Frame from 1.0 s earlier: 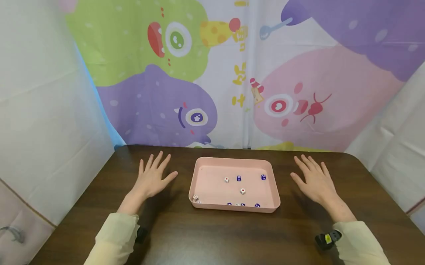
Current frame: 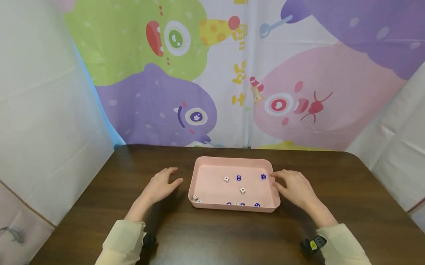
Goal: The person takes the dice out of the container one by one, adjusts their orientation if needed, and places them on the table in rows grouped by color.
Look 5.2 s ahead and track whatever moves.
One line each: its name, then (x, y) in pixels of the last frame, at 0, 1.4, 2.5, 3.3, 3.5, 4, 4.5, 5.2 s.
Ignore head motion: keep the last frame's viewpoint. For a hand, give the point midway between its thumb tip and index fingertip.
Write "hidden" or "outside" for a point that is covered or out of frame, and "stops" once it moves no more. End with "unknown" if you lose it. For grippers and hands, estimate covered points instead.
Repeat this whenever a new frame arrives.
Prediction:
blue die: (257, 205) (257, 204) (253, 201) (237, 198) (233, 200) (222, 207) (210, 221) (201, 233)
left hand: (180, 171) (192, 183) stops
right hand: (267, 177) (251, 200) (248, 197) (233, 193) (229, 196) (219, 203) (206, 216) (198, 227)

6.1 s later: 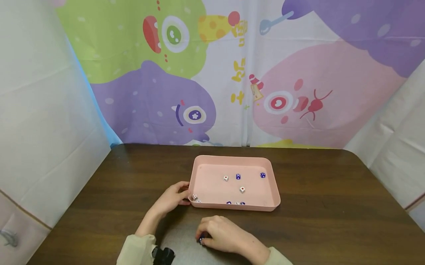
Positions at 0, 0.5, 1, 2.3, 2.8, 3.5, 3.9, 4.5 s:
right hand: (197, 235) (201, 229) (212, 212) (231, 198) (231, 198) (238, 197) stops

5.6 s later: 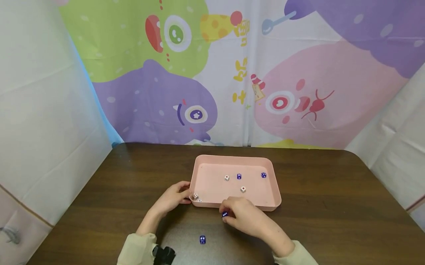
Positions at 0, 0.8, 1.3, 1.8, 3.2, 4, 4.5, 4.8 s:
blue die: (224, 215) (213, 235) (213, 238) stops
right hand: (220, 211) (210, 231) (210, 234) (209, 235) (220, 193) (221, 202) stops

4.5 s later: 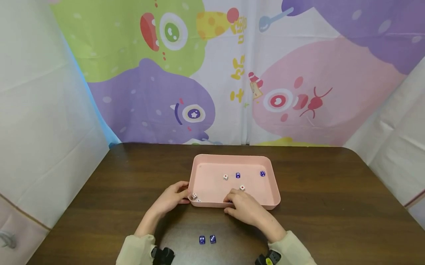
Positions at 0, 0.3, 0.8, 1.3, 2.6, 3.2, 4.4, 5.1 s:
blue die: hidden (232, 202) (230, 200) (230, 199) (228, 218) (224, 233) (223, 237) (224, 238)
right hand: (222, 202) (223, 202) (224, 199) (225, 198) (223, 215) (219, 230) (217, 234) (223, 205)

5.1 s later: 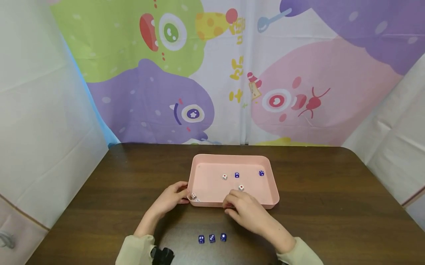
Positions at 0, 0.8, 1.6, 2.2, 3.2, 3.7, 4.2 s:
white die: hidden hidden (236, 200) (226, 208) (203, 244) (199, 257) (202, 260)
right hand: (222, 205) (226, 204) (228, 199) (220, 204) (198, 240) (195, 253) (196, 256)

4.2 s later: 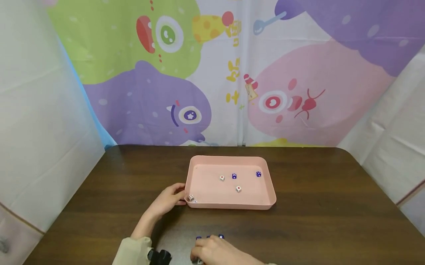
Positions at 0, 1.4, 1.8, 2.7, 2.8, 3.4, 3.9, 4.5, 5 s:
right hand: (194, 257) (196, 257) (203, 231) (220, 199) (223, 195) (230, 186) (232, 186) stops

